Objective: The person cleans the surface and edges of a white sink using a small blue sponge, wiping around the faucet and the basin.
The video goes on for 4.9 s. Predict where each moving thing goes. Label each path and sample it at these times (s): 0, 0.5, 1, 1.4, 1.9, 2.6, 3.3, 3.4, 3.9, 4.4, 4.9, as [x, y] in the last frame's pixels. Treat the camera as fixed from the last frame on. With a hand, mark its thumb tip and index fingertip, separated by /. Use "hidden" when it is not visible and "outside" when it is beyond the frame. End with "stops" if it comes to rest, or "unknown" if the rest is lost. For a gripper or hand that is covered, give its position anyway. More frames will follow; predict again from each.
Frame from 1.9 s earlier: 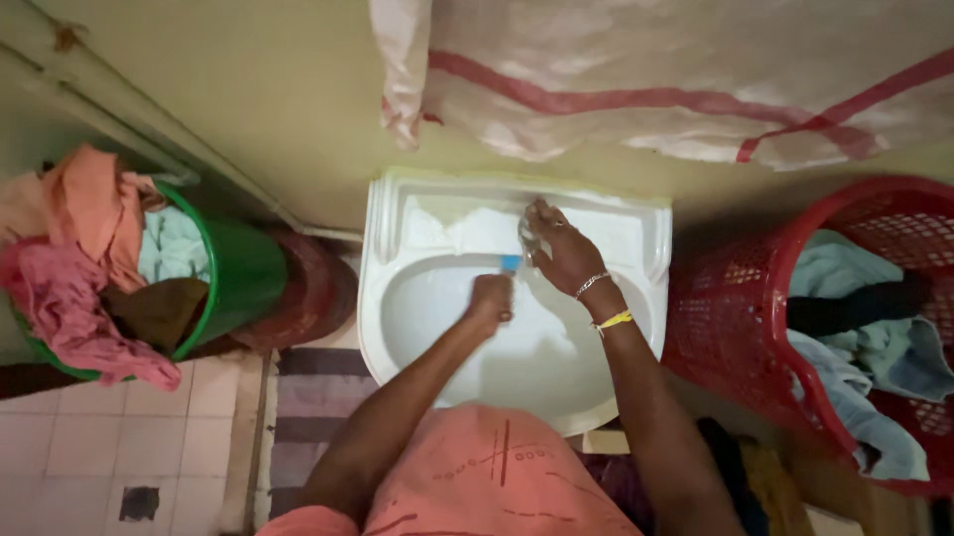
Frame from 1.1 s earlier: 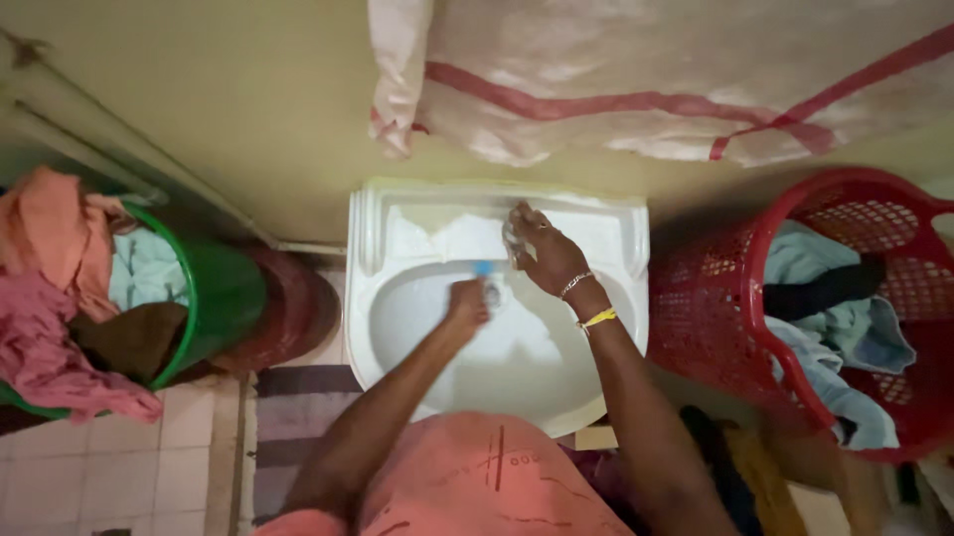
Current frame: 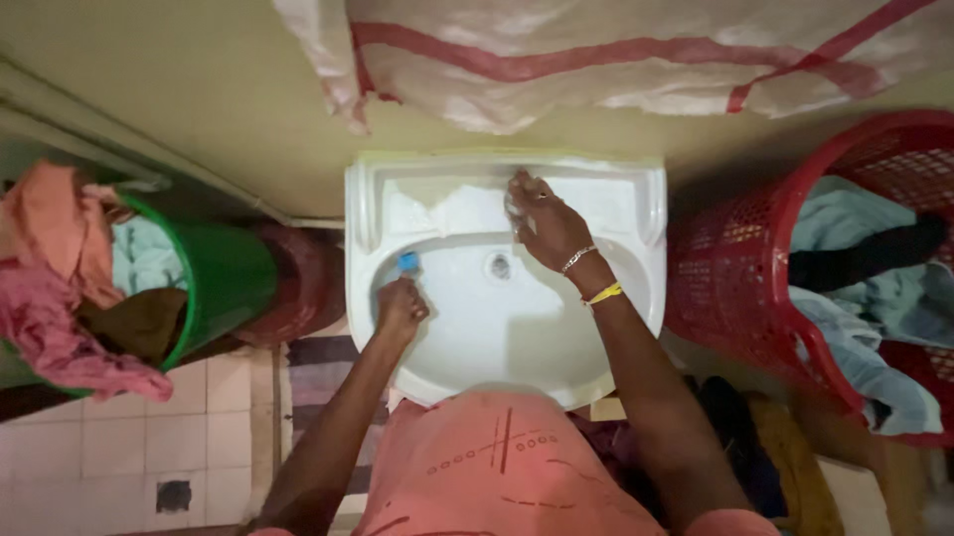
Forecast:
small blue scrubber: [407, 262] [460, 244] [507, 235] [417, 248] [386, 262] [392, 325] [509, 247] [501, 251] [504, 256] [506, 257] [529, 253]
left hand: [407, 276]/[406, 290] [462, 259]/[459, 267] [508, 249]/[505, 261] [420, 263]/[417, 274] [392, 280]/[389, 293] [396, 327]/[395, 341] [511, 257]/[508, 266] [503, 256]/[500, 274] [506, 267]/[510, 282] [492, 254]/[501, 284] [507, 230]/[509, 212]
right hand: [525, 231]/[511, 187] [523, 228]/[510, 186] [517, 219]/[508, 180] [523, 222]/[512, 183] [519, 221]/[510, 178] [522, 219]/[513, 180] [523, 226]/[509, 187] [528, 225]/[515, 192] [527, 238]/[522, 202] [501, 263]/[488, 270] [526, 248]/[524, 252]

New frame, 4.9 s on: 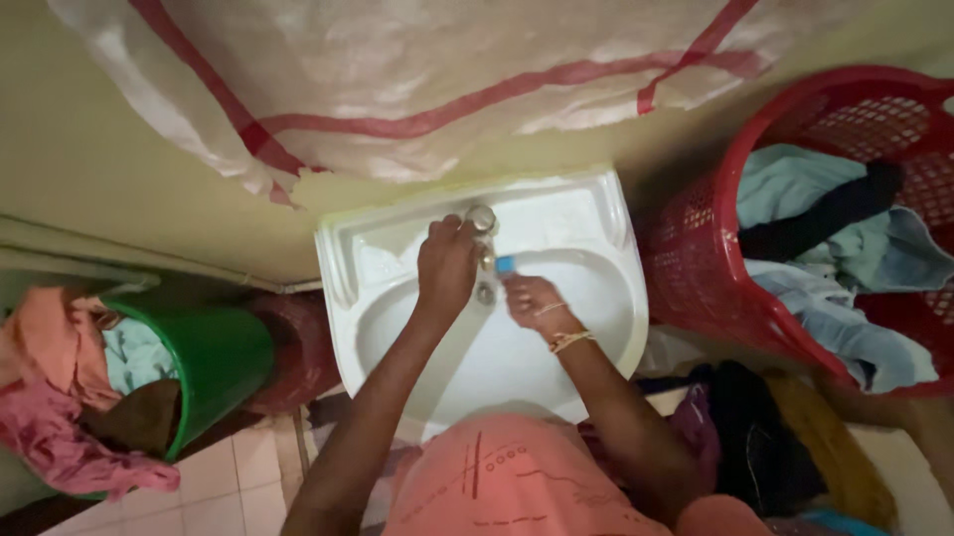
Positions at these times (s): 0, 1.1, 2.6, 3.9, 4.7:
small blue scrubber: [504, 265] hidden [552, 248] [564, 247] [628, 275]
left hand: [474, 248]/[472, 231] [478, 216]/[480, 212] [480, 214]/[480, 210] [475, 234]/[471, 206] [479, 240]/[487, 216]
right hand: [501, 261]/[498, 265] [468, 265]/[469, 267] [541, 243]/[546, 245] [569, 239]/[555, 231] [636, 272]/[626, 272]

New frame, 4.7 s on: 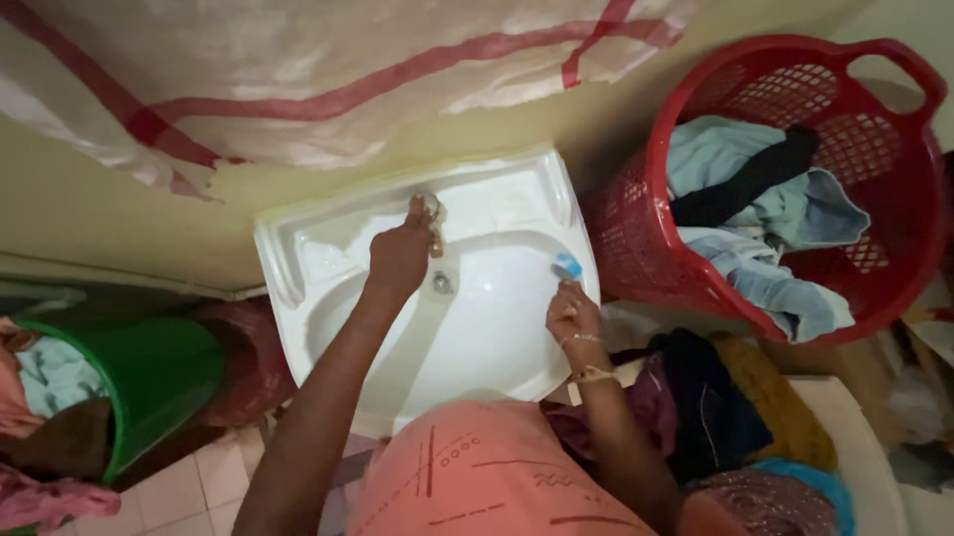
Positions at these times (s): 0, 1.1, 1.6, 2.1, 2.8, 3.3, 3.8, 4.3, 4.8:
small blue scrubber: [566, 265] [532, 249] [457, 262] [425, 272] hidden hidden [412, 279] [412, 279] [437, 263]
left hand: [419, 244]/[425, 219] [419, 236]/[406, 208] [413, 239]/[417, 209] [430, 237]/[421, 205] [456, 212]/[449, 179] [432, 233]/[429, 205] [423, 232]/[418, 210] [425, 234]/[420, 221] [420, 234]/[417, 223]
right hand: [574, 261]/[564, 262] [529, 242]/[522, 246] [451, 267]/[448, 271] [427, 282]/[419, 290] [367, 350]/[372, 353] [402, 301]/[410, 285] [414, 289]/[409, 294] [421, 281]/[407, 289] [444, 270]/[450, 276]

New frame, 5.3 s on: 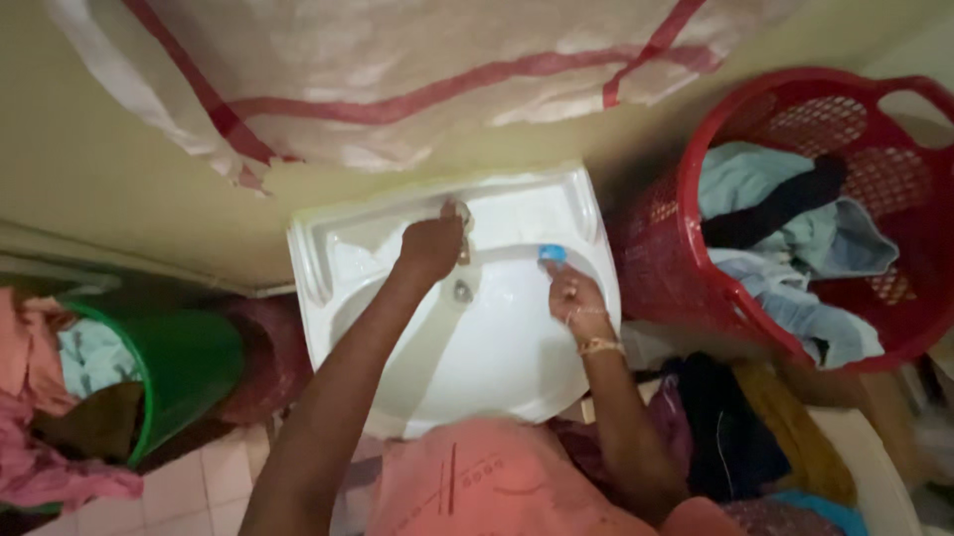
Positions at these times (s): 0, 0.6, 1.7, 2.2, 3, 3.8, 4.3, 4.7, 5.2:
small blue scrubber: [552, 255] [511, 250] [564, 221] [519, 206] [545, 193] [479, 281] [423, 225] [351, 258] [505, 257]
left hand: [452, 238]/[445, 202] [446, 232]/[465, 211] [440, 248]/[453, 204] [446, 253]/[457, 214] [453, 253]/[451, 212] [401, 318]/[396, 298] [414, 317]/[417, 308] [339, 295]/[334, 277] [454, 248]/[454, 212]
right hand: [558, 247]/[532, 241] [505, 260]/[501, 266] [572, 239]/[572, 244] [527, 220]/[524, 220] [547, 212]/[548, 217] [497, 302]/[500, 304] [424, 255]/[434, 226] [372, 287]/[370, 256] [510, 263]/[503, 276]

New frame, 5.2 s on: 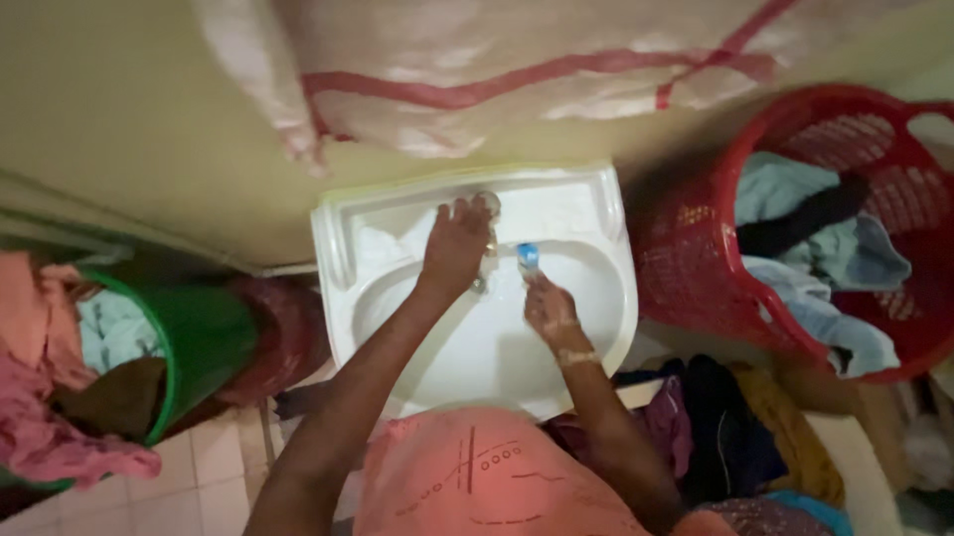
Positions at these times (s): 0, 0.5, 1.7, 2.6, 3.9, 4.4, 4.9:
small blue scrubber: [528, 256] [518, 247] [569, 247] [459, 265] [389, 372] [450, 374] [549, 261]
left hand: [481, 244]/[483, 208] [468, 237]/[473, 205] [461, 238]/[472, 206] [444, 241]/[469, 213] [466, 230]/[472, 216] [458, 232]/[467, 202] [459, 234]/[464, 204]
right hand: [533, 262]/[525, 274] [533, 251]/[513, 249] [575, 250]/[561, 245] [451, 272]/[446, 279] [420, 376]/[420, 374] [466, 384]/[466, 378] [559, 275]/[563, 278]

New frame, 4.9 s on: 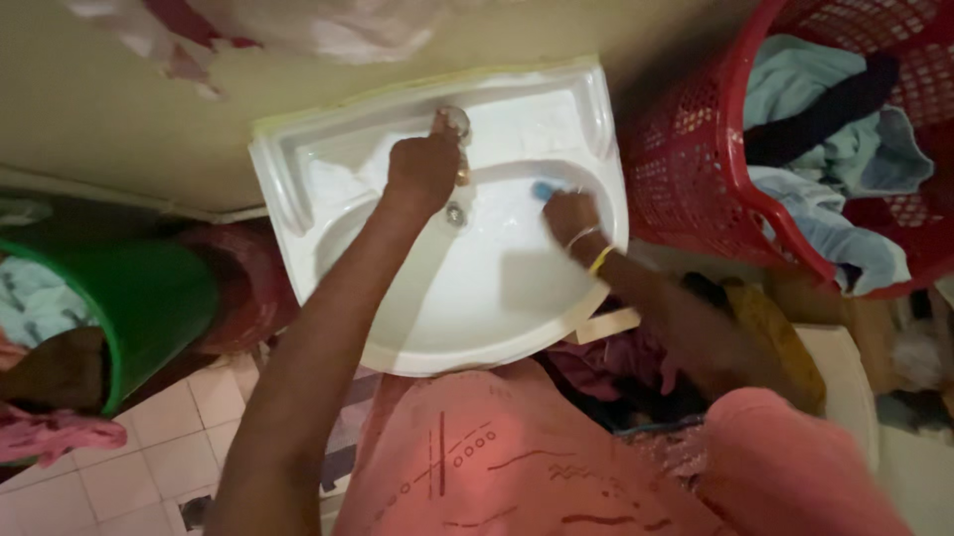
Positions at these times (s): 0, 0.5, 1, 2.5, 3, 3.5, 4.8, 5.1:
small blue scrubber: [543, 191] [516, 213] hidden [476, 309] [392, 316] [558, 191] [470, 192] [459, 199]
right hand: [553, 205]/[557, 209] [515, 217]/[519, 211] [393, 285]/[389, 279] [501, 308]/[508, 307] [425, 328]/[417, 328] [570, 194]/[571, 203] [468, 195]/[460, 206] [465, 184]/[464, 191]

